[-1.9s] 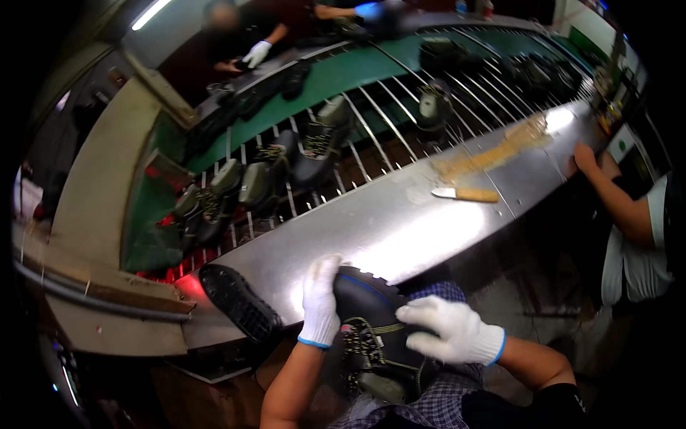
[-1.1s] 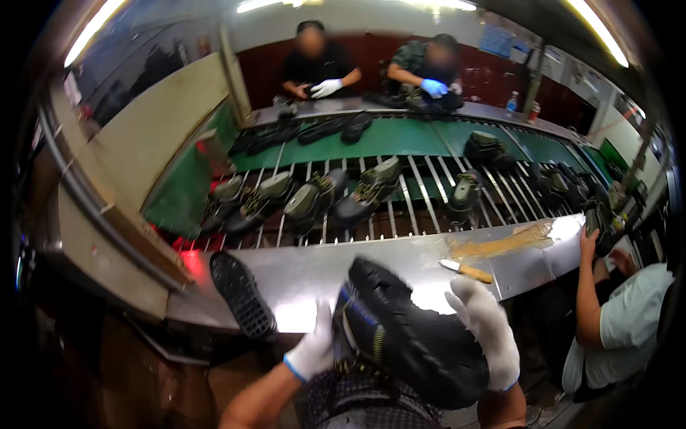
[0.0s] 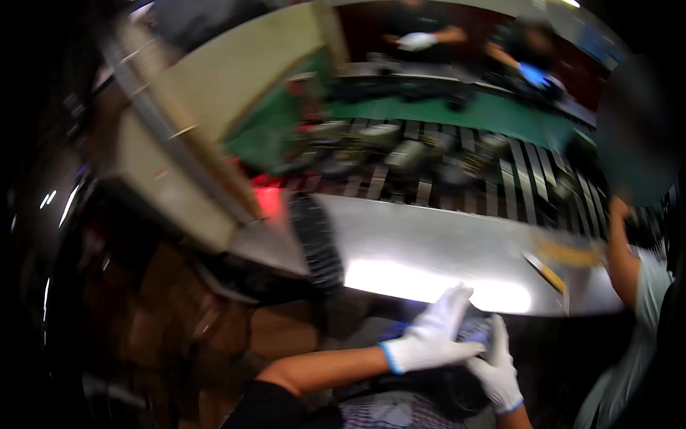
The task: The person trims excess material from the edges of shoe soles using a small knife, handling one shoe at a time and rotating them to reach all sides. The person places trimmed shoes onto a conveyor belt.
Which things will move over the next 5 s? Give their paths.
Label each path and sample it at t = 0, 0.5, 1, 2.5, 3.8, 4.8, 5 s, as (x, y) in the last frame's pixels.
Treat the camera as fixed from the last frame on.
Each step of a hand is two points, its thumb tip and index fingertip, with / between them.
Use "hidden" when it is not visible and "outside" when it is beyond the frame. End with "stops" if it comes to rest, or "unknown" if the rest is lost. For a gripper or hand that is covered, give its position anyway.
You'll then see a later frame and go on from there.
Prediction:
black safety shoe with yellow laces: (467, 359) (470, 348) (442, 351) (423, 349) (534, 239) (430, 197) (385, 233)
left hand: (473, 346)/(465, 289) (484, 326)/(474, 287) (470, 307)/(465, 277) (403, 355)/(416, 308) (515, 286)/(501, 214) (433, 205)/(389, 167) (351, 245)/(325, 239)
right hand: (465, 359)/(493, 317) (441, 327)/(446, 301) (387, 342)/(400, 307) (418, 397)/(480, 334) (574, 248)/(549, 226) (521, 255)/(522, 237) (549, 290)/(550, 270)

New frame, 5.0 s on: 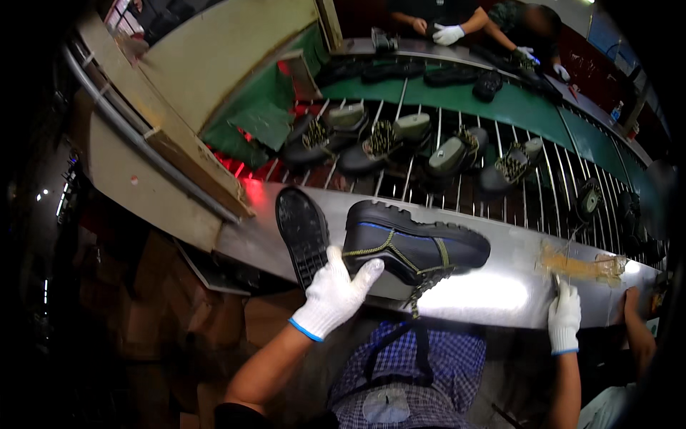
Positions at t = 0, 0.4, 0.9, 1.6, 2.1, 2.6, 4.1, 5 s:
black safety shoe with yellow laces: (413, 249) (429, 272) (439, 256) (450, 254) (446, 254) (444, 253) (551, 257) (477, 300)
small wooden-handled knife: (557, 282) (461, 312) (398, 314) (461, 261) (484, 272) (465, 252) hidden (505, 268)
left hand: (377, 264)/(343, 252) (411, 321)/(376, 270) (409, 290)/(397, 250) (419, 295)/(422, 224) (418, 295)/(423, 229) (414, 293)/(418, 255) (516, 310)/(536, 268) (454, 370)/(478, 355)
right hand: (557, 298)/(560, 280) (460, 316)/(452, 323) (389, 329)/(400, 334) (450, 269)/(455, 283) (437, 253)/(447, 268) (461, 257)/(462, 269) (545, 242)/(535, 217) (486, 330)/(495, 311)

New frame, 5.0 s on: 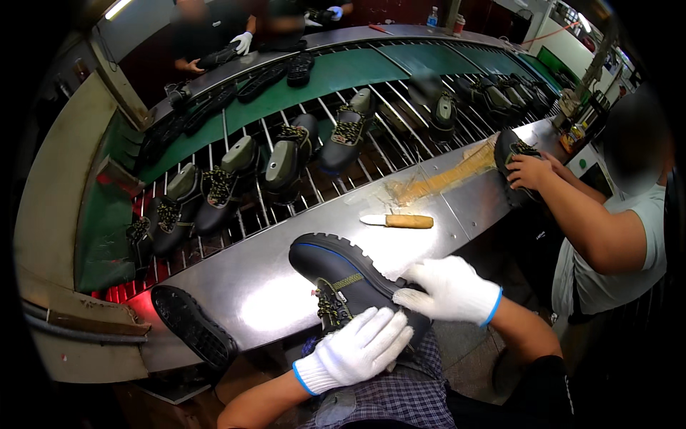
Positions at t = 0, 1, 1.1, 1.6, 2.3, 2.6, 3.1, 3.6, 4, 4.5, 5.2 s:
black safety shoe with yellow laces: (352, 290) (419, 93) (415, 109) stops
black safety shoe with yellow laces: (443, 115) (443, 115) (451, 116) (507, 117) (375, 316) (380, 346) (385, 369) (379, 364) (377, 371) (335, 366) (307, 390)
black rubber sole: (194, 325) (194, 325) (194, 326) (193, 328) (193, 330) (258, 334) (356, 326) (351, 332) (355, 332) (306, 310) (274, 360)
left hand: (394, 354)/(406, 328) (301, 310)/(283, 294) (302, 309)/(287, 294) (218, 292)/(199, 274) (156, 291)/(161, 287) (269, 291)/(264, 260) (351, 342)/(348, 295) (358, 374)/(354, 314) (356, 372)/(354, 318) (330, 361)/(310, 261) (318, 376)/(300, 333)
right hand: (402, 298)/(401, 273) (429, 124)/(455, 121) (436, 124)/(462, 122) (534, 159)/(500, 142) (410, 289)/(369, 306) (408, 308)/(362, 328) (409, 350)/(374, 352) (402, 345)/(372, 356) (398, 345)/(369, 356) (384, 345)/(341, 343) (339, 352)/(325, 289)

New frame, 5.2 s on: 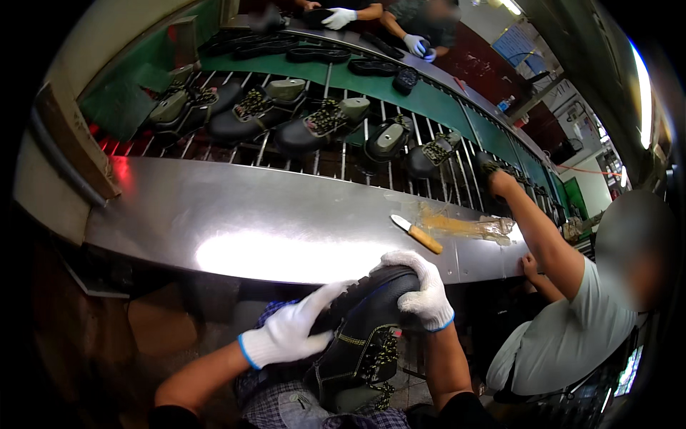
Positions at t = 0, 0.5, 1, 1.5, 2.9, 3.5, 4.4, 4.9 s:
black safety shoe with yellow laces: (362, 338) (363, 331) (306, 333) (316, 338) (304, 344) (313, 353) (315, 346) (312, 338)
black rubber sole: (348, 295) (357, 285) (330, 293) (349, 319) (332, 288) (344, 336) (312, 380) (320, 407)
left hand: (326, 336)/(337, 286) (359, 365)/(332, 283) (292, 308)/(299, 245) (316, 309)/(315, 259) (307, 247)/(310, 240) (299, 257)/(315, 233) (341, 293)/(344, 307) (320, 280)/(324, 279)
right hand: (395, 309)/(386, 254) (394, 309)/(379, 245) (324, 342)/(335, 281) (325, 270)/(325, 260) (338, 300)/(348, 266) (300, 332)/(319, 249) (335, 388)/(344, 338) (305, 388)/(358, 330)

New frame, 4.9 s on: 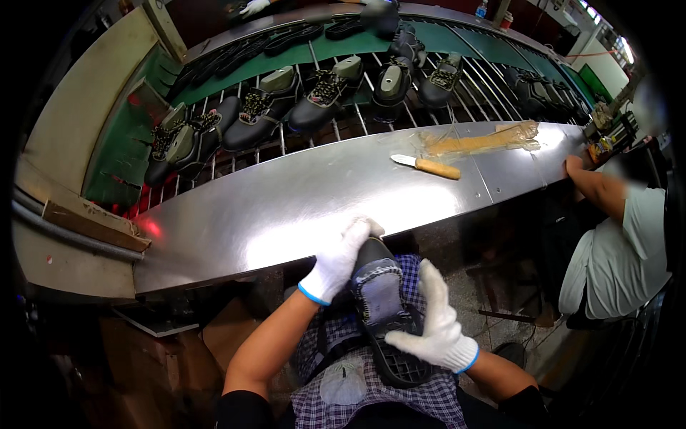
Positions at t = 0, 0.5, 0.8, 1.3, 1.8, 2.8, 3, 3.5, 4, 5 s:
black safety shoe with yellow laces: (378, 290) (367, 274) (358, 275) (354, 281) (362, 269) (370, 288) (346, 289) (271, 218) (279, 228) (277, 216)
black rubber sole: (401, 354) (376, 331) (366, 330) (362, 323) (370, 304) (399, 319) (438, 304) (266, 193) (277, 198) (280, 183)
small wooden-handled knife: (427, 166) (427, 166) (427, 166) (427, 166) (427, 166) (427, 166) (427, 166) (420, 153) (267, 233) (281, 219)
left hand: (368, 233)/(373, 232) (384, 290)/(348, 233) (379, 292)/(340, 237) (363, 338)/(342, 303) (373, 323)/(344, 297) (340, 312)/(362, 230) (306, 345)/(306, 205) (245, 261)/(227, 256) (267, 275)/(227, 216) (265, 265)/(245, 203)
right hand: (383, 339)/(417, 268) (363, 300)/(370, 236) (378, 362)/(374, 328) (370, 334)/(374, 297) (377, 325)/(379, 275) (380, 329)/(374, 273) (366, 266)/(352, 206) (431, 168)/(428, 149) (268, 244)/(295, 234) (288, 226)/(303, 234)

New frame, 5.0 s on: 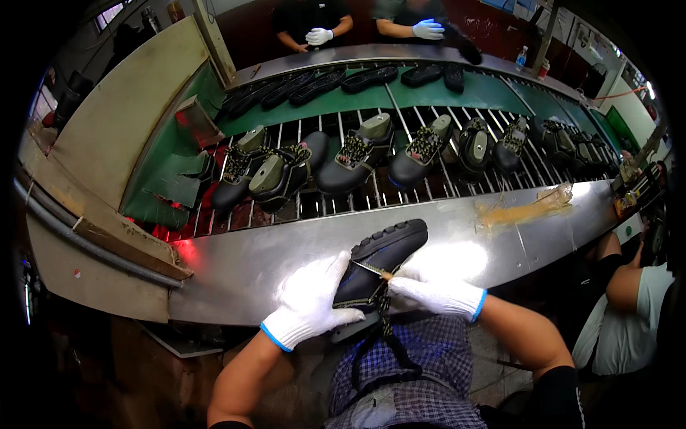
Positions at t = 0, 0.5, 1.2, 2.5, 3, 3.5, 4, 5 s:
black safety shoe with yellow laces: (377, 270) (371, 276) (369, 266) (342, 275) (339, 270) (371, 244) (336, 279) (341, 281)
black rubber sole: (384, 238) (382, 240) (384, 237) (342, 247) (344, 243) (385, 229) (336, 252) (345, 251)
small wooden-handled knife: (382, 273) (407, 275) (401, 259) (316, 322) (434, 255) (427, 246) (399, 272) (375, 274)
left hand: (358, 316)/(345, 253) (357, 313)/(352, 259) (368, 297)/(367, 251) (329, 311)/(287, 272) (325, 315)/(289, 261) (378, 270)/(367, 215) (307, 303)/(286, 249) (339, 287)/(325, 250)
right hand: (393, 284)/(399, 290) (413, 285)/(429, 275) (407, 274)/(415, 264) (330, 330)/(340, 319) (426, 271)/(436, 263) (422, 260)/(429, 247) (397, 286)/(402, 275) (382, 284)/(380, 290)

